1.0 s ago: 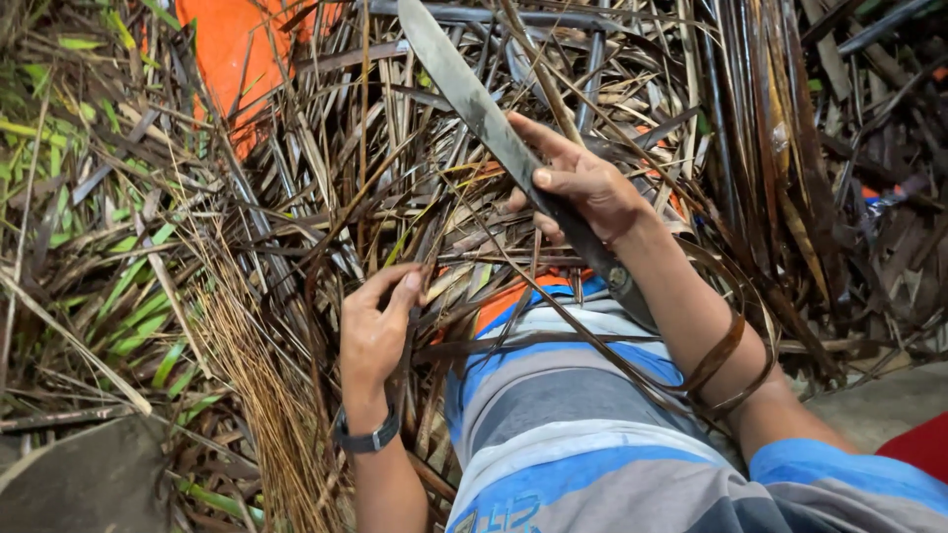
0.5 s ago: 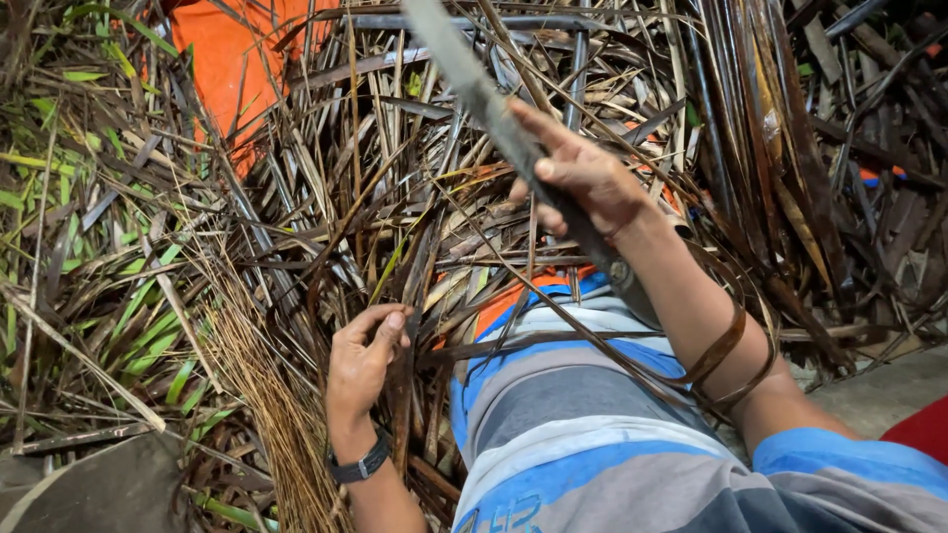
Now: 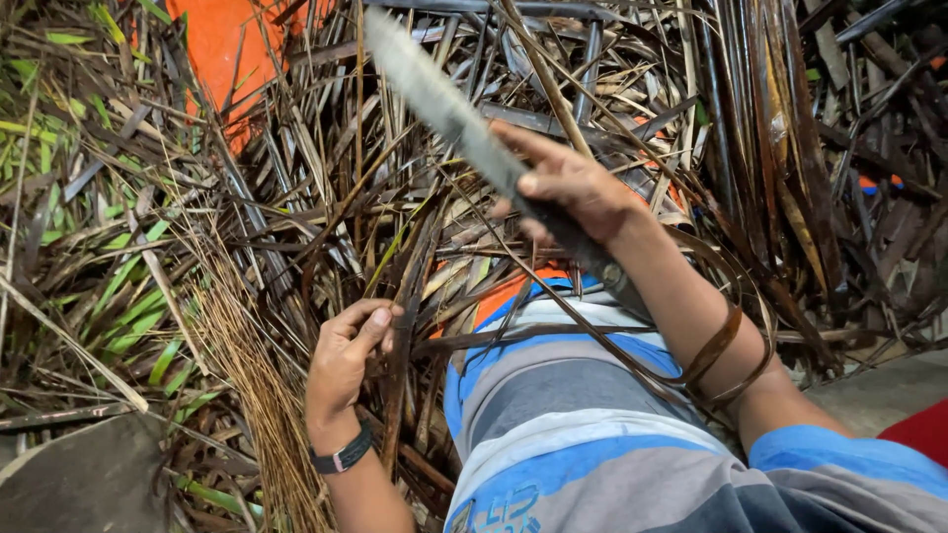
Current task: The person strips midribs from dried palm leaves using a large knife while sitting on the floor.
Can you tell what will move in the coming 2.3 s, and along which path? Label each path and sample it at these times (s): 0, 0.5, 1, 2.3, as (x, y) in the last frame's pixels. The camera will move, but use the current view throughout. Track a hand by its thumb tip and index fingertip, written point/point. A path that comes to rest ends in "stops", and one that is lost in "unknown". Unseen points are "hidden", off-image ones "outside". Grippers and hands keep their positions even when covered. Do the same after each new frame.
large knife with dark handle: (504, 167) (535, 138) (513, 161) (482, 202)
left hand: (386, 313)/(404, 312) (382, 330)/(395, 328) (325, 336)/(338, 328) (401, 274)/(398, 249)
right hand: (519, 196)/(485, 127) (547, 165)/(521, 90) (525, 184)/(496, 118) (501, 216)/(476, 173)

